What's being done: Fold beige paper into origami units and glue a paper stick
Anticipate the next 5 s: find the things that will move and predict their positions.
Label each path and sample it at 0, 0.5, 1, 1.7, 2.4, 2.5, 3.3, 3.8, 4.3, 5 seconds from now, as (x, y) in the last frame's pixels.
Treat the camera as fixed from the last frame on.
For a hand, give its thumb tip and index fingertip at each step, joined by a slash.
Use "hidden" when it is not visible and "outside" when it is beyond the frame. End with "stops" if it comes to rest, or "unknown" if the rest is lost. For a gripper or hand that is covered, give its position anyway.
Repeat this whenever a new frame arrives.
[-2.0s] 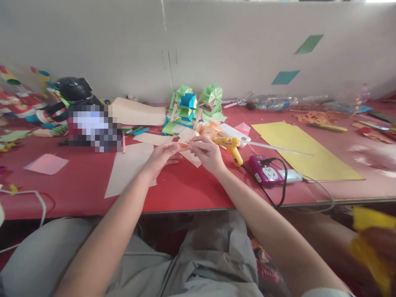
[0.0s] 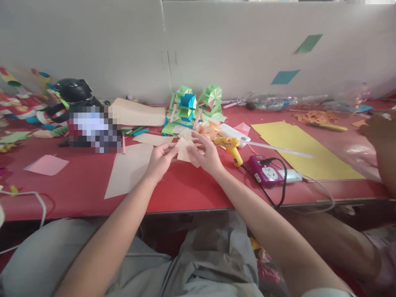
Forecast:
beige origami paper: (183, 150) (184, 154) (185, 156) (184, 157) (184, 159) (184, 159) (186, 154) (186, 160) (188, 162) (184, 156)
left hand: (181, 147)/(179, 147) (188, 152)/(182, 146) (186, 152)/(185, 149) (185, 150)/(182, 152) (184, 149)/(181, 153) (184, 149)/(180, 155) (186, 151)/(181, 148) (187, 157)/(183, 153) (189, 159)/(183, 151) (186, 152)/(182, 148)
right hand: (187, 146)/(188, 134) (186, 145)/(188, 152) (186, 147)/(189, 153) (184, 148)/(185, 153) (182, 151)/(183, 156) (181, 151)/(183, 157) (188, 143)/(193, 155) (183, 149)/(187, 154) (184, 150)/(189, 156) (185, 149)/(192, 157)

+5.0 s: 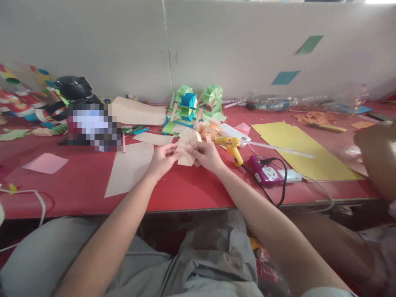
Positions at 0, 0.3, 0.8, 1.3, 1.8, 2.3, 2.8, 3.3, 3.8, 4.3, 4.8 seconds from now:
beige origami paper: (185, 155) (181, 156) (179, 152) (180, 147) (186, 156) (179, 151) stops
left hand: (186, 151)/(182, 147) (181, 148)/(179, 150) (180, 146)/(175, 146) (182, 148)/(177, 146) (188, 156)/(185, 154) (179, 145)/(174, 141) (183, 149)/(178, 145) (184, 151)/(179, 147) (183, 148)/(178, 143) (181, 147)/(176, 142) (181, 146)/(175, 143)

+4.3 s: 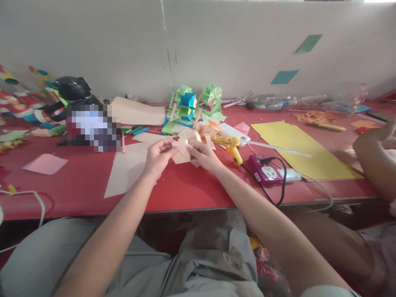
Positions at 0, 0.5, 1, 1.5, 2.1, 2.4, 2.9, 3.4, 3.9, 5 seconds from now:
left hand: (181, 147)/(176, 142) (181, 147)/(175, 144) (180, 146)/(176, 143) (181, 147)/(176, 143) (187, 152)/(179, 146) (186, 150)/(179, 146) (187, 153)/(182, 147) (187, 152)/(183, 151) (181, 146)/(176, 152) (185, 149)/(181, 150)
right hand: (186, 146)/(188, 154) (186, 145)/(189, 155) (185, 146)/(190, 156) (183, 149)/(193, 158) (183, 148)/(188, 153) (185, 147)/(190, 154) (186, 146)/(191, 154) (185, 147)/(193, 155) (184, 147)/(190, 156) (182, 152)/(183, 139)

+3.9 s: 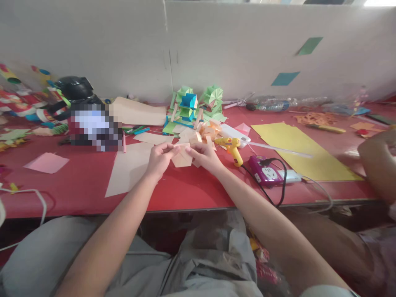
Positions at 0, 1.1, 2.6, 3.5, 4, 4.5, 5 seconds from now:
beige origami paper: (181, 156) (182, 151) (185, 161) (185, 166) (186, 168) (185, 167) (187, 163)
left hand: (182, 146)/(177, 152) (186, 149)/(182, 150) (186, 155)/(182, 155) (180, 160)/(185, 163) (181, 165)/(182, 168) (181, 162)/(183, 162) (183, 157)/(182, 160)
right hand: (185, 148)/(191, 156) (183, 152)/(184, 140) (187, 155)/(185, 157) (189, 160)/(184, 162) (192, 162)/(186, 167) (188, 161)/(187, 163) (188, 156)/(190, 157)

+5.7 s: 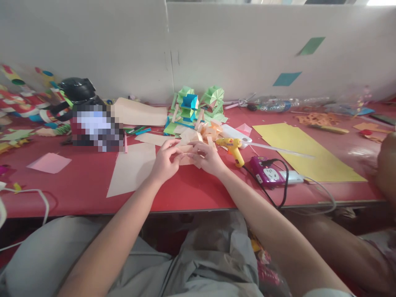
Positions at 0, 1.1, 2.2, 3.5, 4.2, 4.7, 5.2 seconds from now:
left hand: (183, 153)/(183, 156) (183, 155)/(184, 157) (182, 159)/(179, 163) (181, 162)/(180, 161) (185, 162)/(185, 164) (180, 160)/(183, 162) (184, 158)/(182, 162)
right hand: (187, 153)/(193, 158) (190, 155)/(190, 158) (189, 159)/(191, 161) (193, 161)/(186, 163) (188, 161)/(185, 164) (189, 157)/(187, 161) (189, 156)/(186, 160)

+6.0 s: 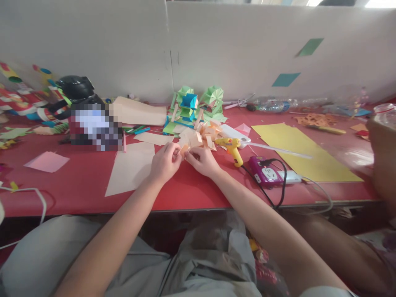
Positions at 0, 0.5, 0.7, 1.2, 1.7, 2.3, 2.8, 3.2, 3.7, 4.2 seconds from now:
beige origami paper: (184, 151) (187, 153) (189, 153) (187, 158) (186, 160) (186, 163) (188, 163) (189, 165) (190, 165) (191, 156)
left hand: (177, 154)/(179, 153) (181, 156)/(186, 144) (186, 158)/(188, 145) (182, 148)/(181, 153) (185, 151)/(182, 155) (185, 154)/(181, 160) (185, 156)/(183, 161) (186, 158)/(182, 164) (188, 160)/(184, 165) (185, 155)/(185, 149)
right hand: (185, 153)/(191, 162) (192, 153)/(193, 154) (193, 151)/(193, 152) (187, 150)/(187, 154) (185, 151)/(185, 156) (184, 155)/(186, 159) (187, 155)/(189, 160) (187, 153)/(194, 162) (187, 153)/(192, 163) (191, 143)/(196, 156)

